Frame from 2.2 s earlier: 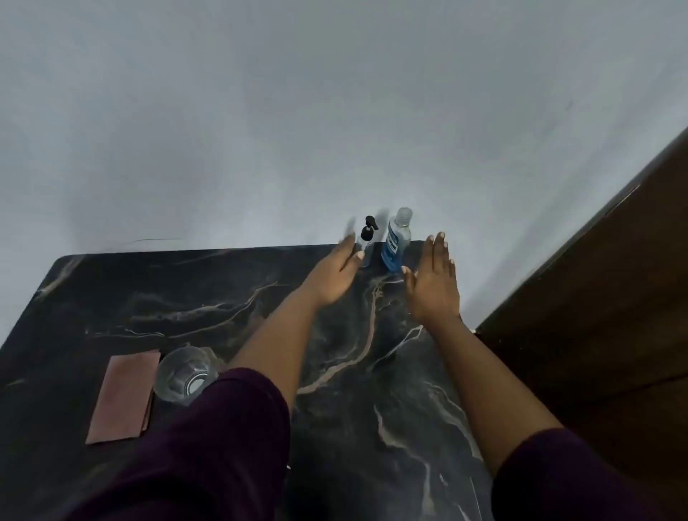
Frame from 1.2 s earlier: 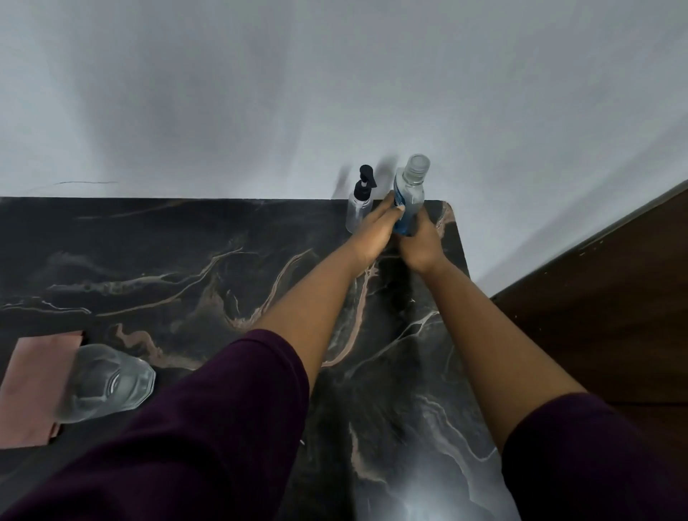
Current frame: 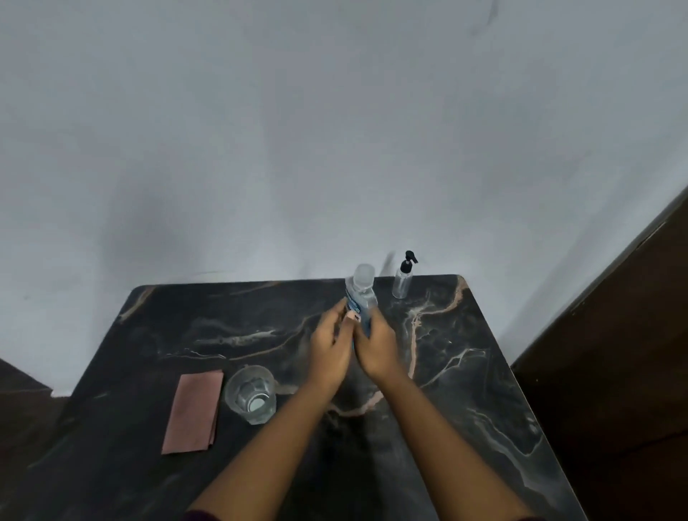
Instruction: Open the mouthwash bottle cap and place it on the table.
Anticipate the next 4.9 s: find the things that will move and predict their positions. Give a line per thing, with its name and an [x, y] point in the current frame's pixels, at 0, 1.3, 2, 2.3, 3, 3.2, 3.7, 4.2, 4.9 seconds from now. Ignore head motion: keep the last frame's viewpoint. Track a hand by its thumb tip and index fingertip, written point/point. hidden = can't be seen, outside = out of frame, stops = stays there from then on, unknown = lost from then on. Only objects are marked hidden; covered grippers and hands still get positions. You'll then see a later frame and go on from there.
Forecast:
blue Listerine mouthwash bottle: [361, 304] [234, 282] [260, 340] [261, 347] [280, 334] [279, 336] [275, 346] [257, 366] [275, 356]
translucent mouthwash cap: [364, 275] [209, 140] [283, 159] [257, 188] [262, 191] [265, 174] [276, 178] [236, 202] [287, 189]
left hand: [349, 316]/[349, 300] [236, 163]/[209, 127] [276, 160]/[316, 125] [241, 204]/[286, 163] [282, 213]/[277, 172] [294, 197]/[269, 143] [234, 182]/[273, 106] [258, 232]/[243, 143] [282, 262]/[234, 95]
right hand: [352, 316]/[352, 308] [183, 281]/[228, 260] [214, 340]/[240, 291] [217, 347]/[244, 311] [221, 331]/[265, 298] [222, 332]/[264, 304] [219, 338]/[260, 304] [199, 359]/[238, 320] [219, 353]/[263, 314]

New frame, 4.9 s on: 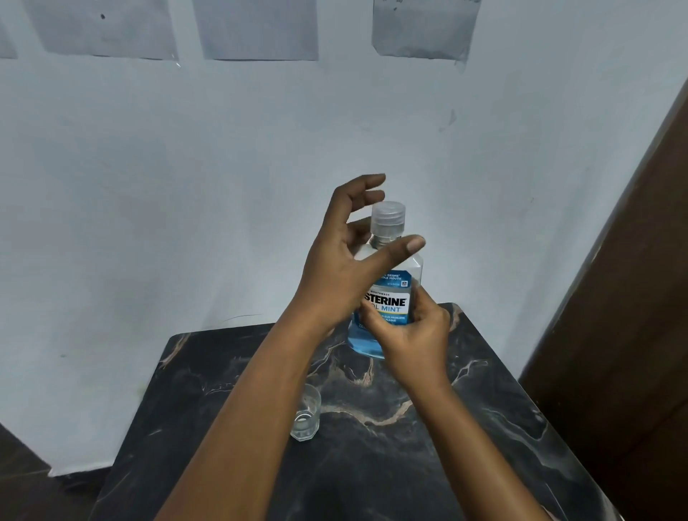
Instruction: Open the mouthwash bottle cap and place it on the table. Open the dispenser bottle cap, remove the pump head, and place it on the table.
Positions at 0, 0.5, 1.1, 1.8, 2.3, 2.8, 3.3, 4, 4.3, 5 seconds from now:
blue Listerine mouthwash bottle: [387, 301] [386, 301] [386, 315] [409, 389] [405, 415] stops
translucent mouthwash cap: [388, 215] [389, 208] [345, 219] [371, 417] [376, 443] stops
small clear dispenser bottle: hidden hidden hidden [408, 310] [408, 310] [408, 310] [408, 310] [412, 314] [408, 302] [369, 245]
black pump head with tube: [413, 287] [413, 287] [413, 287] [413, 287] [413, 287] [413, 287] [413, 287] [411, 292] [409, 276] [370, 194]
left hand: [415, 233]/[385, 176] [396, 218]/[379, 179] [356, 229]/[339, 209] [375, 423]/[377, 401] [380, 450]/[382, 423] [363, 402]/[370, 371] [387, 334]/[389, 322] [410, 317]/[407, 310] [408, 304]/[403, 297] [367, 200]/[374, 188]
right hand: [359, 300]/[374, 282] [359, 300]/[376, 279] [364, 317]/[380, 297] [397, 398]/[406, 382] [392, 426]/[402, 403] [444, 454]/[446, 406] [430, 348]/[429, 329] [413, 324]/[412, 309] [406, 313]/[408, 297] [360, 248]/[361, 227]

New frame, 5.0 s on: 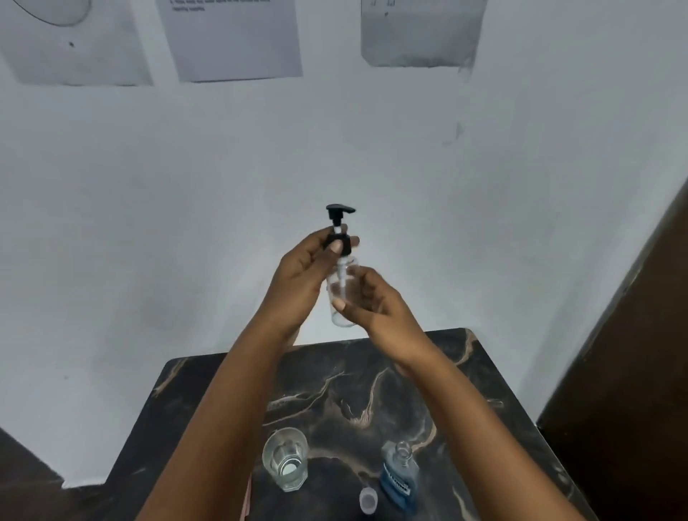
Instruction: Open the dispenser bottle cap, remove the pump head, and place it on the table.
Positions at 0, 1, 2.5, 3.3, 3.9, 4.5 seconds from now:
small clear dispenser bottle: [344, 294] [349, 321] [369, 318] [372, 331] [376, 335] [398, 373]
black pump head with tube: [339, 241] [344, 269] [364, 260] [352, 214] [308, 225] [345, 364]
left hand: [338, 245]/[349, 228] [381, 283]/[364, 251] [374, 271]/[342, 215] [374, 224]/[311, 159] [324, 222]/[288, 200] [354, 369]/[343, 363]
right hand: [333, 298]/[337, 271] [333, 323]/[343, 297] [347, 327]/[371, 306] [351, 342]/[375, 314] [357, 347]/[377, 321] [388, 390]/[397, 368]

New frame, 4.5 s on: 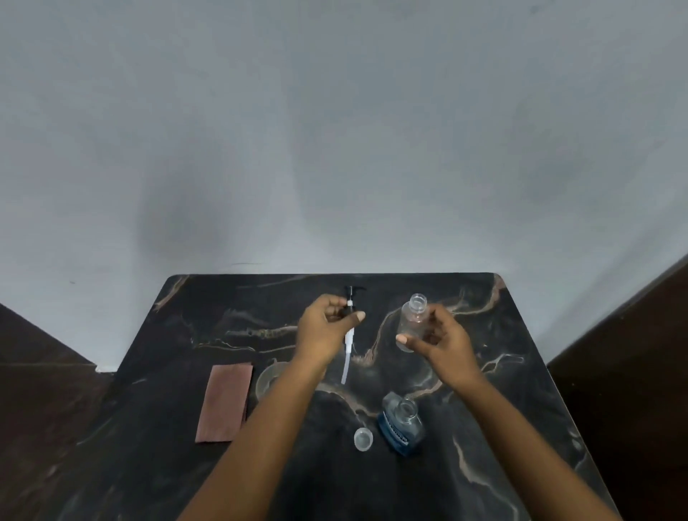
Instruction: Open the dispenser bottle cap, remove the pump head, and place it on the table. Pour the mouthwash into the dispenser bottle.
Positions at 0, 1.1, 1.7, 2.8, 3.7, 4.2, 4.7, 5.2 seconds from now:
blue Listerine mouthwash bottle: [400, 425] [400, 425] [400, 425] [444, 347] [464, 247] [465, 246] [462, 245] [457, 243]
small clear dispenser bottle: [413, 324] [381, 370] [379, 371] [369, 331] [364, 288] [362, 291] [356, 296] [353, 289]
black pump head with tube: [349, 314] [350, 374] [327, 377] stops
left hand: [362, 314]/[350, 305] [357, 383]/[344, 375] [389, 392]/[385, 346] [388, 342]/[379, 307] [392, 294]/[371, 245] [391, 302]/[373, 253] [387, 305]/[369, 261] [384, 302]/[367, 255]
right hand: [399, 341]/[412, 318] [376, 392]/[375, 359] [408, 465]/[410, 404] [434, 362]/[446, 340] [466, 274]/[464, 225] [483, 273]/[471, 221] [485, 273]/[469, 222] [482, 274]/[464, 224]

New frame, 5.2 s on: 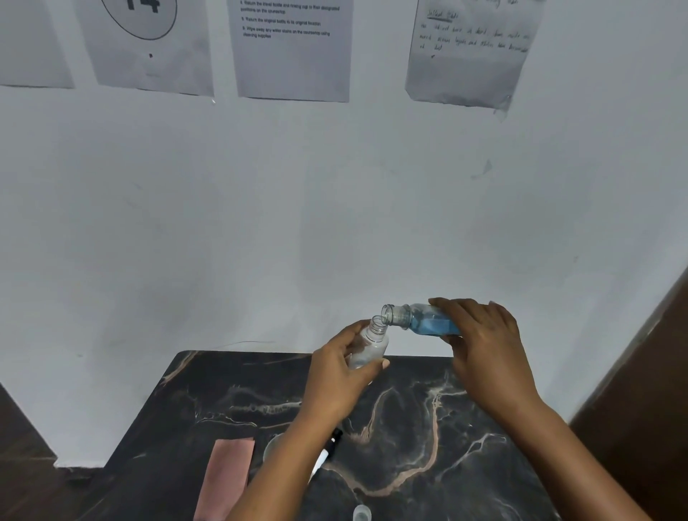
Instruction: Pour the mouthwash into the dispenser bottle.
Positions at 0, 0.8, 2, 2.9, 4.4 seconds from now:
right hand: [453, 342]/[438, 306] [453, 336]/[438, 302] [456, 331]/[439, 299] [455, 331]/[438, 297] [467, 334]/[448, 300]

